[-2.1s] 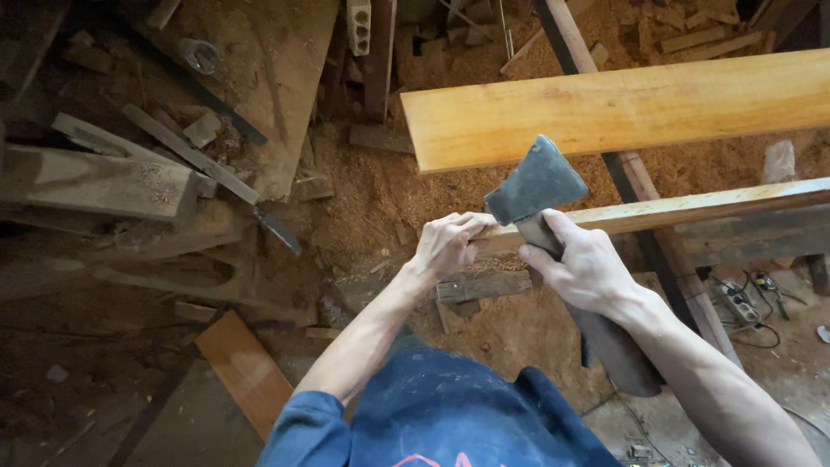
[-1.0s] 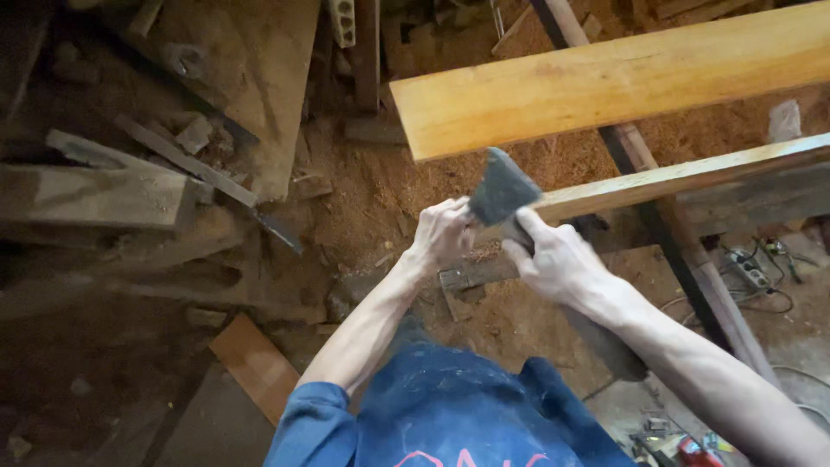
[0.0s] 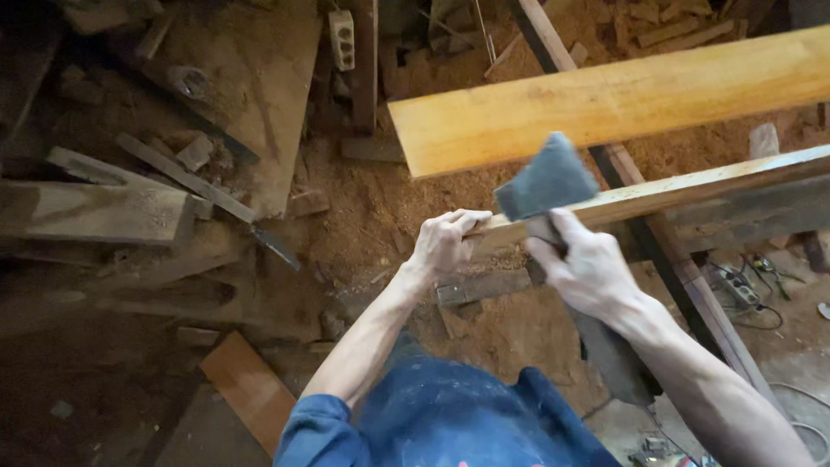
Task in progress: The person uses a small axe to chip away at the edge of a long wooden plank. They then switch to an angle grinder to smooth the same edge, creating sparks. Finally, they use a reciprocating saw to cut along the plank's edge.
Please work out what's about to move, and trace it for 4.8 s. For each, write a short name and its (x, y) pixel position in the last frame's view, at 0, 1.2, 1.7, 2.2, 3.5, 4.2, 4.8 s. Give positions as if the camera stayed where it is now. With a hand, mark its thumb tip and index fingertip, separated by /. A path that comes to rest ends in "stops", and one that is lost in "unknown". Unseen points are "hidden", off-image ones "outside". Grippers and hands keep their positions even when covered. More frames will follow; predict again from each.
small axe with wooden handle: (577, 259) (607, 224) (587, 232) (586, 204) (589, 303) (625, 376) (639, 454)
black metal pry bar: (582, 328) (582, 328) (582, 328) (582, 328) hidden (649, 296) (671, 393)
left hand: (478, 235)/(486, 214) (488, 219)/(488, 205) (493, 228)/(491, 206) (490, 235)/(485, 222) (492, 247)/(492, 225) (573, 356)/(581, 347) (574, 383)/(582, 379)
right hand: (532, 244)/(541, 221) (569, 228)/(581, 204) (544, 231)/(551, 209) (551, 222)/(549, 196) (553, 294)/(568, 264) (612, 362)/(633, 369) (647, 438)/(651, 434)

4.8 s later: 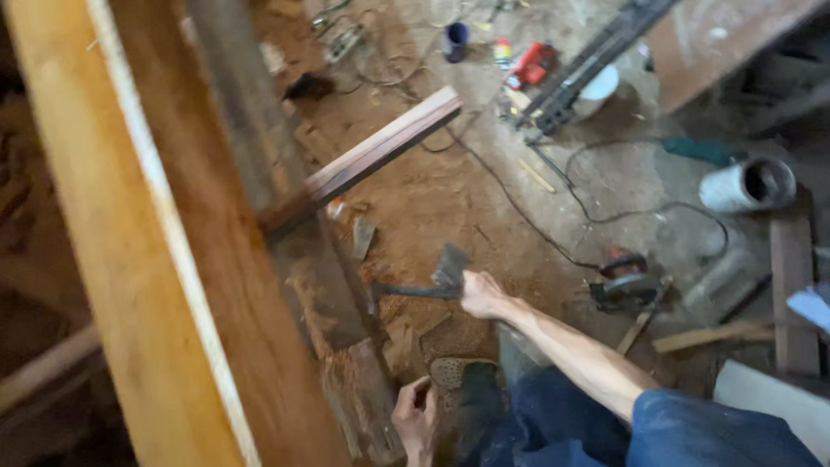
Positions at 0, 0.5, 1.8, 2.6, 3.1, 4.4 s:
small axe with wooden handle: (480, 298) (537, 209) (533, 149) stops
black metal pry bar: (415, 291) (509, 183) (554, 115) stops
left hand: (430, 385)/(424, 376) (476, 239)/(472, 237) (500, 157)/(498, 170) (494, 165)/(484, 175) (539, 159)/(529, 170) (553, 171)/(545, 180)
right hand: (464, 291)/(460, 284) (526, 199)/(527, 198) (527, 186)/(528, 189) (557, 175)/(560, 179) (568, 186)/(568, 189) (596, 178)/(601, 189)

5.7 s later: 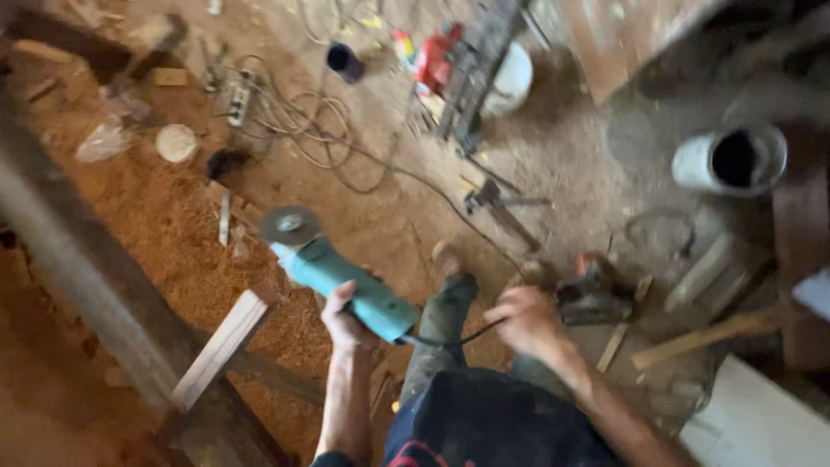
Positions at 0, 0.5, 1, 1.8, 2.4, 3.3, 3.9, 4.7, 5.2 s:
teal angle grinder: (340, 279) (187, 427) (154, 393) (13, 236) outside (7, 171) (152, 175) (298, 190) (301, 193)
left hand: (352, 287)/(365, 272) (243, 429)/(264, 361) (173, 405)/(193, 352) (41, 243)/(63, 206) outside outside/(21, 155) (130, 155)/(144, 157) (237, 168)/(243, 172) (238, 172)/(248, 174)
right hand: (497, 318)/(495, 305) (440, 310)/(401, 266) (192, 325)/(133, 305) (46, 187)/outside outside (106, 58)/(107, 60) outside (253, 148)/(253, 144) (259, 159)/(261, 157)

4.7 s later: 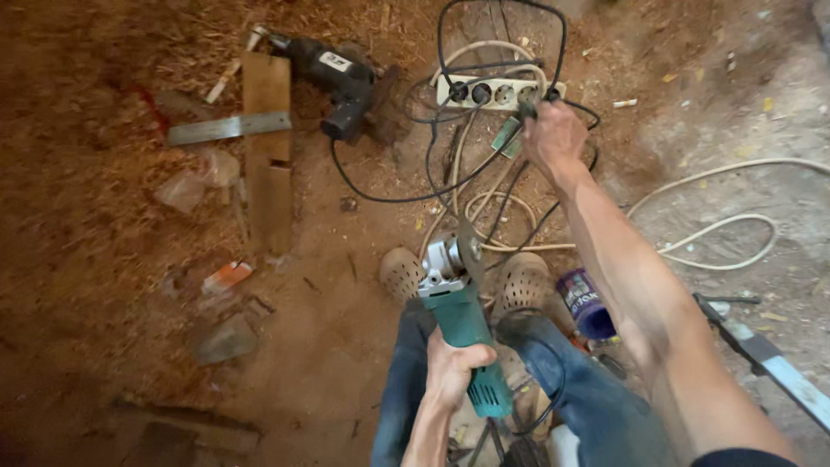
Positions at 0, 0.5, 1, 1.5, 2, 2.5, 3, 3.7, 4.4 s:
teal angle grinder: (463, 324) (458, 309) (462, 324) (472, 375) (519, 460) (510, 441) (584, 418) (583, 385) (575, 387)
red electric planer: (611, 321) (611, 321) (611, 321) (611, 321) (611, 321) (611, 321) (602, 309) (647, 342) (746, 328)
white plastic bucket: hidden hidden hidden hidden (630, 432) (674, 452) stops
left hand: (490, 354)/(480, 334) (479, 337)/(476, 306) (486, 356)/(486, 331) (502, 427)/(502, 382) outside/(555, 454) outside/(533, 436) outside/(582, 429) (597, 428)/(573, 398) (591, 430)/(571, 400)
right hand: (530, 124)/(539, 120) (502, 115)/(507, 112) (510, 137)/(513, 127) (698, 402)/(713, 411) (642, 450)/(640, 440) (611, 448)/(611, 438) (611, 336)/(605, 336) (665, 359)/(669, 364) (660, 314)/(682, 315)

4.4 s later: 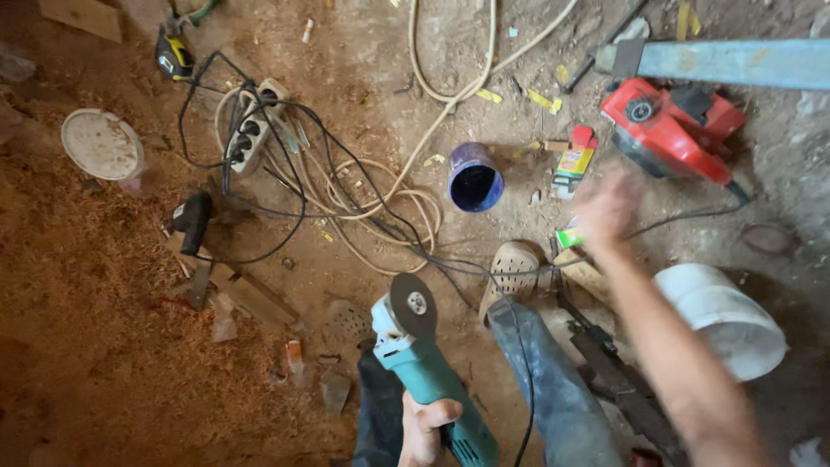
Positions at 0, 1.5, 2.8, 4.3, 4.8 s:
teal angle grinder: (428, 376) outside hidden hidden hidden
left hand: (449, 410)/(453, 382) outside outside outside outside
right hand: (588, 186)/(612, 164) outside unknown

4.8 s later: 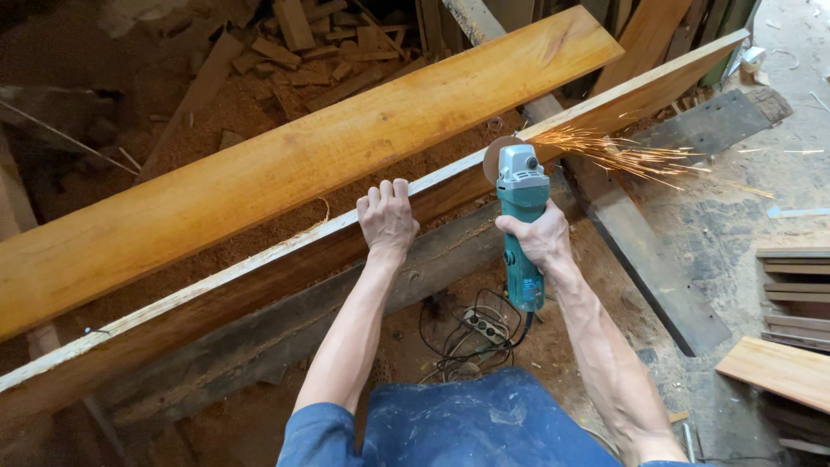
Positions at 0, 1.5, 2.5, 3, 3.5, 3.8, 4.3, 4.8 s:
teal angle grinder: (523, 223) (552, 218) (537, 209) (549, 211) (551, 235) (527, 288) (404, 312) (234, 349)
left hand: (393, 208)/(398, 189) (396, 209)/(400, 191) (393, 206)/(395, 191) (389, 207)/(392, 191) (388, 208)/(390, 184) (394, 232)/(395, 221) (200, 288)/(196, 290) (1, 307)/(12, 314)
right hand: (501, 220)/(519, 204) (531, 210)/(544, 199) (513, 203)/(537, 187) (525, 204)/(545, 192) (532, 228)/(545, 213) (511, 279)/(515, 271) (379, 311)/(396, 287) (205, 364)/(228, 321)

